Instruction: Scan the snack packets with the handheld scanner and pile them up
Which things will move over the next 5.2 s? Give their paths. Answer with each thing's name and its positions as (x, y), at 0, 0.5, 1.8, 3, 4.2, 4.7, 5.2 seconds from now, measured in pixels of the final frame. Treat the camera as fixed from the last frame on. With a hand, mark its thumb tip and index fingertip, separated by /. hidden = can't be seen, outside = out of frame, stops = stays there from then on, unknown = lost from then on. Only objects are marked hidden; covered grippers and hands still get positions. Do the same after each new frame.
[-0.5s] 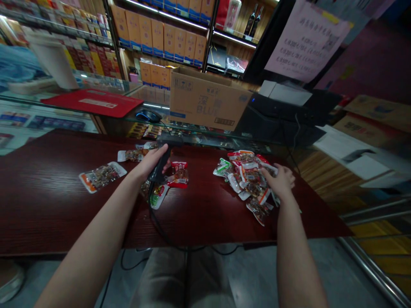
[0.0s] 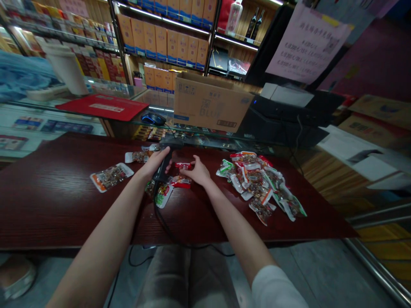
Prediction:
black handheld barcode scanner: (166, 157) (170, 157) (202, 178) (156, 151) (159, 157) (155, 156) (166, 163)
red snack packet: (182, 175) (209, 180) hidden (264, 166) stops
clear snack packet with red label: (157, 171) (157, 171) (157, 171) (157, 171) (157, 171) (157, 171) (187, 185)
left hand: (173, 146)/(172, 157) (177, 148)/(177, 157) (209, 172)/(206, 185) (163, 150)/(160, 151) (166, 152)/(167, 156) (164, 147)/(168, 151) (177, 156)/(177, 162)
right hand: (180, 171)/(191, 157) (203, 177)/(208, 178) unknown

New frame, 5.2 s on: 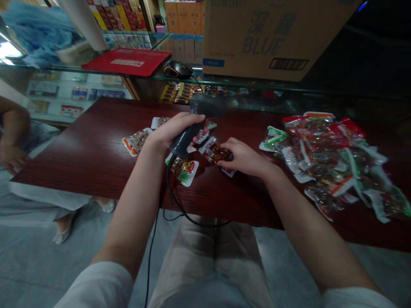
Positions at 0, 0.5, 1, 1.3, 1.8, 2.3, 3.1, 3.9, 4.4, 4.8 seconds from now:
black handheld barcode scanner: (193, 127) (213, 133) (219, 138) (218, 134) (203, 124) (197, 118) (178, 113) (205, 125) (226, 134) (236, 144)
clear snack packet with red label: (218, 156) (255, 141) (257, 141) (257, 141) (350, 122) (350, 131) (350, 145) stops
small green and white snack packet: (205, 129) (205, 129) (205, 129) (205, 129) (205, 129) (205, 129) (205, 129) (223, 127) (284, 132) (275, 140)
left hand: (207, 117)/(207, 125) (225, 122)/(220, 140) (234, 126)/(225, 148) (231, 122)/(225, 144) (210, 108)/(213, 131) (201, 103)/(207, 125) (182, 93)/(196, 115) unknown
right hand: (218, 162)/(217, 149) (250, 145)/(252, 135) unknown

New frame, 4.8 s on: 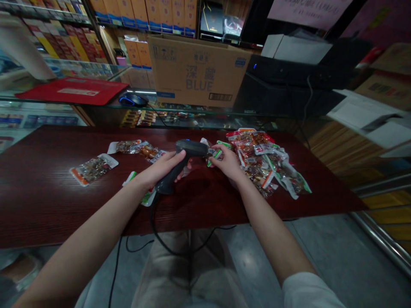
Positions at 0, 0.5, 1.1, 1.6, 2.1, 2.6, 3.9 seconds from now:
black handheld barcode scanner: (181, 160) (182, 162) (168, 149) (161, 145) (161, 144) (159, 143) (139, 142)
small green and white snack packet: (213, 152) (214, 153) (244, 128) (248, 144) (243, 143) (244, 143) (238, 144)
left hand: (191, 150)/(189, 166) (194, 154)/(189, 168) (175, 138)/(179, 154) (166, 134)/(172, 148) (166, 134)/(174, 148) (164, 133)/(171, 147) (141, 126)/(154, 136)
right hand: (210, 158)/(210, 150) (211, 161)/(210, 150) (243, 140)/(252, 123) (253, 143)/(257, 141) (249, 144)/(251, 140) (250, 142)/(251, 138) (183, 146)/(182, 147)

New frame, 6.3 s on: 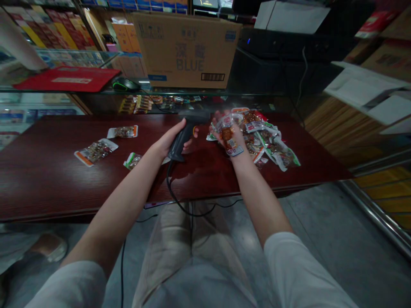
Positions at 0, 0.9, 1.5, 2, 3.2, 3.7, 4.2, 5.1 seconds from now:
black handheld barcode scanner: (185, 130) (198, 140) (195, 137) (174, 125) (128, 118) (126, 128) (138, 127) (165, 126)
clear snack packet with red label: (229, 136) (230, 133) (231, 135) (254, 115) (240, 120) (240, 120) (240, 120) hidden
green snack packet with red logo: (134, 162) (134, 162) (134, 162) (134, 162) (134, 162) (135, 163) (183, 137) (209, 112)
left hand: (187, 115)/(199, 129) (202, 130)/(209, 144) (202, 129)/(205, 143) (174, 108)/(186, 124) (134, 114)/(139, 119) (133, 123)/(135, 126) unknown
right hand: (227, 113)/(225, 114) (233, 106)/(228, 112) (230, 109)/(225, 114) (270, 84)/(269, 90) (205, 133)/(201, 131) (138, 161)/(154, 157) (187, 137)/(194, 135) (210, 118)/(214, 111)

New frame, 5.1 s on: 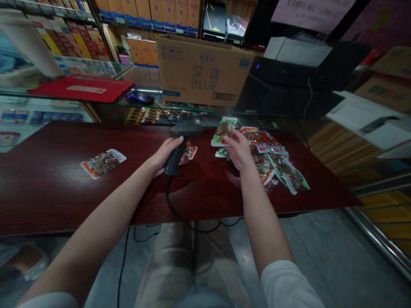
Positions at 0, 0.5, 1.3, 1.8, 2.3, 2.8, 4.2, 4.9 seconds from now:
black handheld barcode scanner: (180, 143) (182, 145) (189, 149) (182, 146) (175, 146) (176, 145) (186, 149) (143, 140)
green snack packet with red logo: (225, 133) (227, 134) (218, 140) (228, 138) (241, 137) (246, 138) stops
orange and white snack packet: (187, 153) (187, 153) (187, 153) (187, 153) (187, 153) (196, 151) (216, 136) (225, 137)
left hand: (185, 136)/(190, 147) (187, 138)/(192, 148) (198, 141)/(196, 155) (191, 139)/(191, 149) (183, 140)/(184, 146) (184, 138)/(186, 142) (195, 143)/(192, 153) (151, 135)/(149, 140)
right hand: (223, 137)/(226, 130) (233, 140)/(224, 134) (223, 144)/(217, 130) (232, 142)/(228, 131) (231, 139)/(231, 135) (195, 158)/(199, 150) (214, 138)/(218, 136) (219, 141)/(219, 136)

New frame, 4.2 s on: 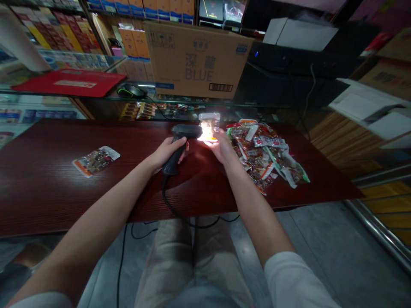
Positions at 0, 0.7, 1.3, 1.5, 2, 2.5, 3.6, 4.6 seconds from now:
black handheld barcode scanner: (179, 145) (135, 136) (150, 136) (175, 134) (155, 132) (153, 134) (172, 139) (175, 139)
orange and white snack packet: (209, 128) (219, 130) (210, 135) stops
orange and white snack packet: (96, 161) (96, 161) (122, 154) (156, 152) (169, 151) (189, 146) (203, 135) (230, 133)
left hand: (188, 137)/(187, 148) (143, 130)/(142, 136) (155, 128)/(160, 133) (176, 127)/(182, 135) (160, 123)/(166, 131) (159, 125)/(163, 134) (175, 127)/(179, 143) (174, 130)/(181, 135)
right hand: (210, 132)/(214, 130) (215, 135)/(215, 130) (210, 135)/(210, 130) (205, 139)/(204, 139) (178, 154)/(181, 151) (188, 148)/(191, 142) (207, 140)/(207, 128) (222, 131)/(221, 129)

